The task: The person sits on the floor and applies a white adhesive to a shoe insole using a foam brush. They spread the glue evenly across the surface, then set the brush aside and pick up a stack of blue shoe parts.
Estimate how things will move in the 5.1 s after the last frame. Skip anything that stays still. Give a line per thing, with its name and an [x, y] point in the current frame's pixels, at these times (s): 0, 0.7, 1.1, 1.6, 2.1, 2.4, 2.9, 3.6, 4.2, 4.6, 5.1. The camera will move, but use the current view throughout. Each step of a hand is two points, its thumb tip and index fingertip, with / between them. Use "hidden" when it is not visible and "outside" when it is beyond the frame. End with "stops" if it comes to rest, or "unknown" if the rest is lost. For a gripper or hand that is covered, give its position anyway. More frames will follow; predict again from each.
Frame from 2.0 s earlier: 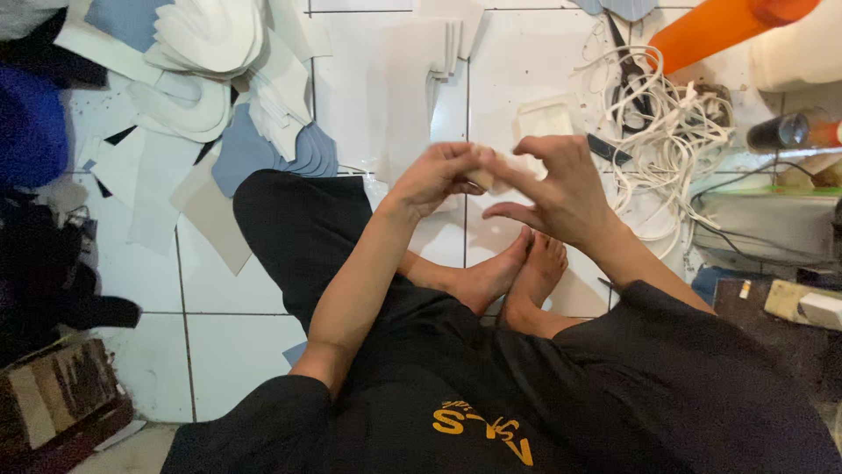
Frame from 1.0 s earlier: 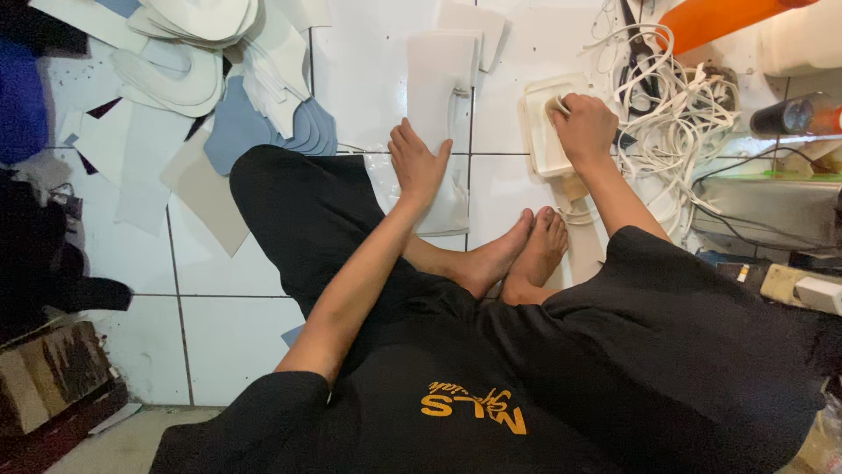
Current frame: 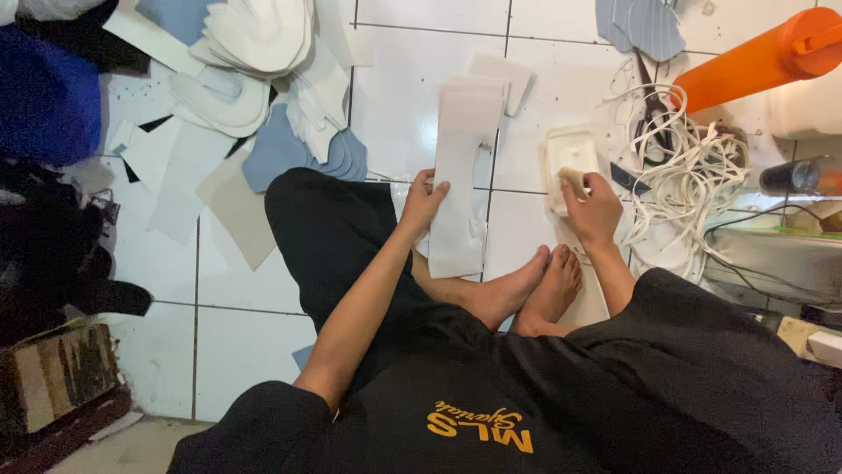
foam glue brush: [572, 180] [565, 189] [573, 182] [516, 104] [489, 78] [460, 199] [477, 146] [494, 121] [470, 103] [480, 83] [592, 96]
long white notched shoe piece: [459, 182] [470, 168] [464, 160] [461, 154] [448, 154] [451, 154] [443, 154] [440, 154] [435, 153] [435, 147] [445, 118]
left hand: [448, 183]/[440, 173] [444, 174]/[439, 169] [445, 174]/[437, 173] [438, 190]/[436, 187] [435, 200]/[432, 194] [433, 200]/[430, 195] [430, 204]/[427, 198] [428, 203]/[425, 199] [429, 205]/[427, 199] [429, 203]/[429, 200] [433, 162]/[432, 158]
right hand: [565, 184]/[582, 182] [557, 192]/[572, 192] [567, 186]/[583, 182] [508, 112]/[511, 105] [481, 88]/[492, 85] [457, 209]/[456, 198] [465, 153]/[478, 142] [497, 112]/[497, 113] [461, 110]/[468, 95] [471, 88]/[483, 79] [588, 102]/[595, 90]

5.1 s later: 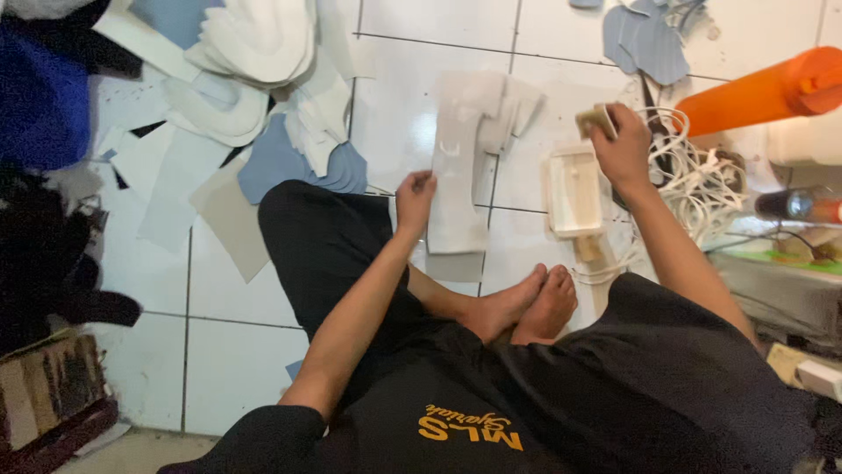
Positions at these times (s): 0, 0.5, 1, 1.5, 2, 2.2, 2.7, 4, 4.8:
foam glue brush: [596, 121] [659, 198] [599, 192] [588, 235] [469, 216] [466, 141] [479, 201] [456, 224] [497, 147]
long white notched shoe piece: [457, 163] [466, 149] [467, 140] [470, 132] [474, 133] [473, 131] [474, 135] [474, 137] [469, 152]
left hand: [433, 179]/[431, 174] [446, 150]/[439, 149] [449, 141]/[442, 137] [451, 130]/[446, 127] [452, 141]/[451, 131] [453, 141]/[452, 132] [451, 143]/[453, 134] [450, 142]/[451, 134] [447, 150]/[449, 144]
right hand: [591, 127]/[599, 115] [642, 208]/[677, 213] [592, 195]/[607, 195] [582, 238]/[595, 234] [462, 219]/[463, 210] [465, 149]/[467, 144] [475, 200]/[475, 193] [458, 224]/[453, 216] [498, 151]/[501, 144]

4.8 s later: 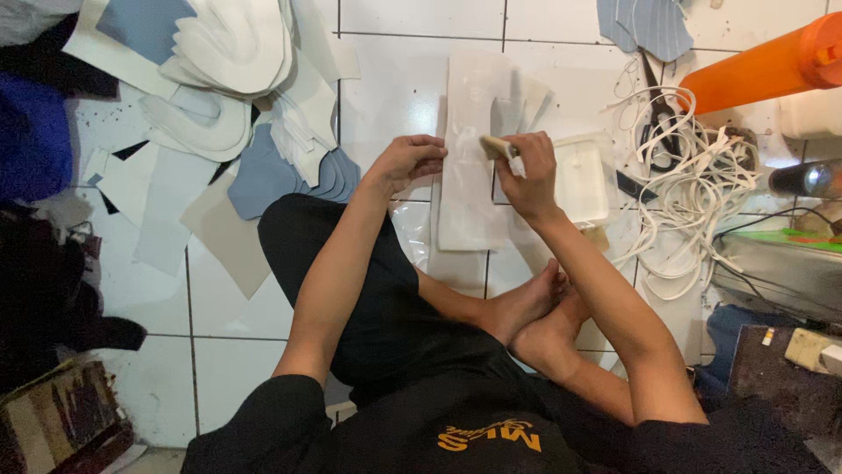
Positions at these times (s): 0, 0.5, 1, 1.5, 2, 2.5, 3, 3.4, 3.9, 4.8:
foam glue brush: [496, 147] [532, 136] [462, 191] [486, 133] [505, 87] [464, 97] [452, 134] [492, 101] [497, 121] [513, 52]
long white notched shoe piece: [467, 151] [463, 117] [465, 177] [459, 184] [459, 184] [457, 186] [457, 188] [457, 186] [458, 185] [461, 173]
left hand: [444, 152]/[445, 145] [441, 134]/[440, 122] [439, 192]/[436, 186] [434, 194]/[436, 190] [432, 197]/[435, 191] [431, 196]/[433, 189] [432, 194]/[432, 189] [434, 193]/[433, 188] [432, 194]/[433, 189] [439, 176]/[439, 170]
right hand: [497, 151]/[500, 145] [527, 138]/[538, 133] [453, 193]/[454, 178] [474, 132]/[487, 129] [507, 95]/[504, 77] [460, 97]/[460, 89] [456, 138]/[450, 128] [493, 103]/[493, 93] [495, 121]/[495, 111] [510, 59]/[521, 55]

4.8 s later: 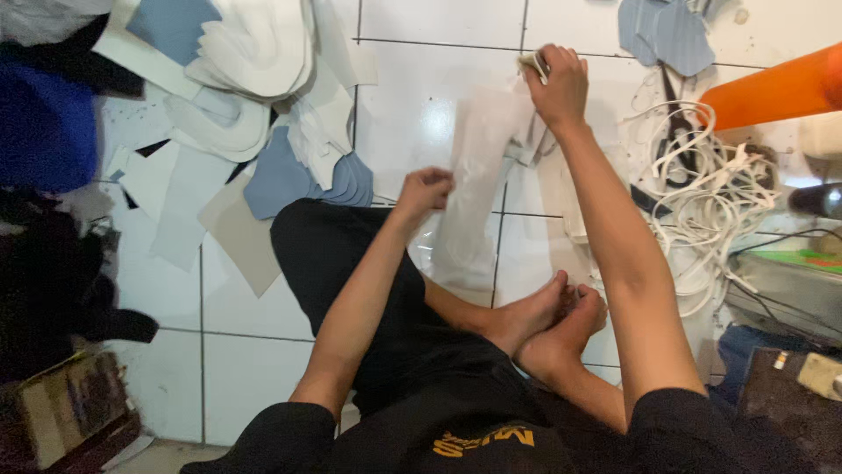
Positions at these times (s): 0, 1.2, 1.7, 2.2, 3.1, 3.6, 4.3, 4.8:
foam glue brush: [531, 63] [471, 213] [510, 202] [497, 103] [518, 99] [514, 84] [504, 79] [514, 135]
long white notched shoe piece: [474, 182] [487, 148] [482, 169] [477, 184] stops
left hand: [452, 184]/[452, 178] [468, 154]/[465, 149] [460, 177]/[458, 171] [455, 190]/[456, 186] stops
right hand: [527, 70]/[539, 67] [470, 218]/[467, 213] [498, 207]/[494, 193] [502, 111]/[501, 101] [517, 102]/[521, 95] [519, 87]/[517, 77] [511, 82]/[511, 80] [527, 143]/[523, 132]

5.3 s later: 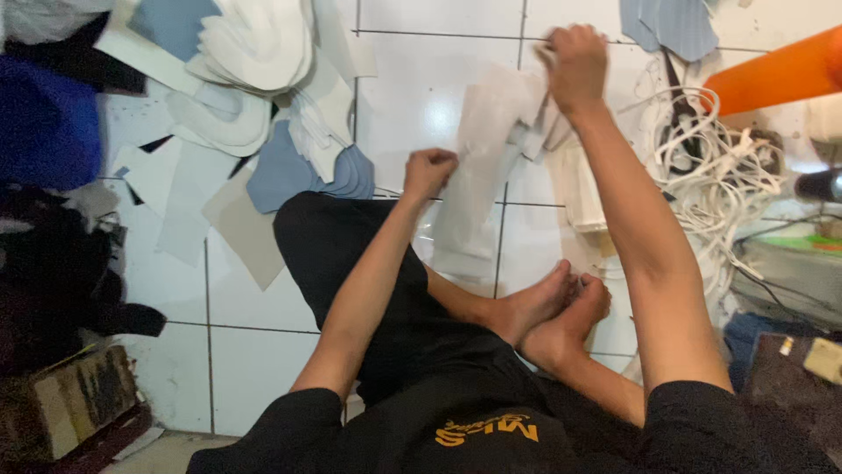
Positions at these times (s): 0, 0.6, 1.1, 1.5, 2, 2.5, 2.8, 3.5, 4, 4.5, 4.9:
foam glue brush: [543, 54] [480, 232] [528, 231] [534, 220] [606, 185] [598, 176] [625, 188] [603, 219] [608, 221] [607, 223] [483, 208]
long white notched shoe piece: [479, 161] [485, 143] [472, 118] hidden hidden hidden outside stops
left hand: [453, 164]/[457, 159] [460, 152]/[460, 146] [439, 93]/[443, 78] unknown
right hand: [538, 48]/[550, 45] [485, 242]/[474, 229] [518, 234]/[511, 222] [525, 224]/[521, 211] [599, 187]/[612, 180] [594, 178]/[603, 178] [615, 191]/[630, 189] [600, 222]/[611, 220] [603, 223]/[615, 223] [607, 221]/[618, 223] [487, 210]/[491, 199]

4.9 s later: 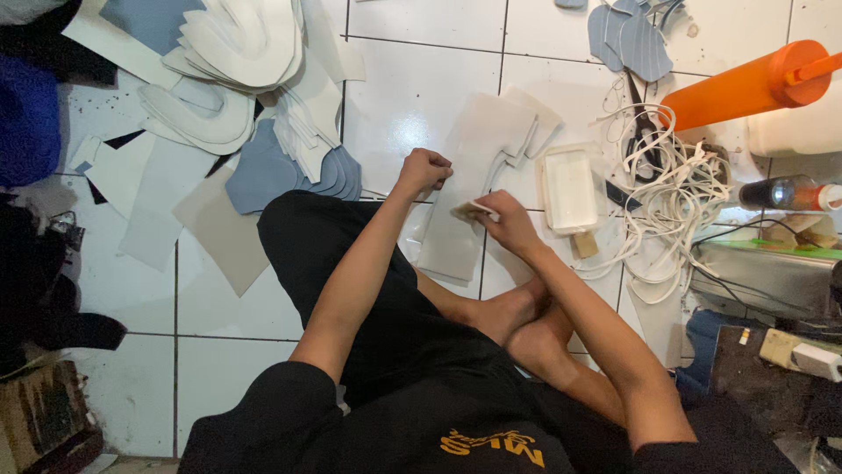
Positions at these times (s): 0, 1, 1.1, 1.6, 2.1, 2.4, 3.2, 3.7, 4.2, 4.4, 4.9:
foam glue brush: [471, 211] [521, 102] [501, 124] [474, 108] [497, 138] [509, 133] [477, 153] [476, 204] [470, 208] [460, 232] [466, 203]
long white notched shoe piece: [464, 183] [468, 184] [468, 182] [463, 188] [465, 189] [466, 184] [466, 167] [472, 159] stops
right hand: [475, 213]/[479, 202] [513, 118]/[517, 109] [497, 133]/[499, 122] [479, 104]/[483, 98] [502, 128]/[507, 116] [512, 136]/[519, 124] [468, 166]/[471, 154] [479, 217]/[475, 211] [476, 215]/[468, 202] [473, 235]/[464, 220] [474, 205]/[467, 197]

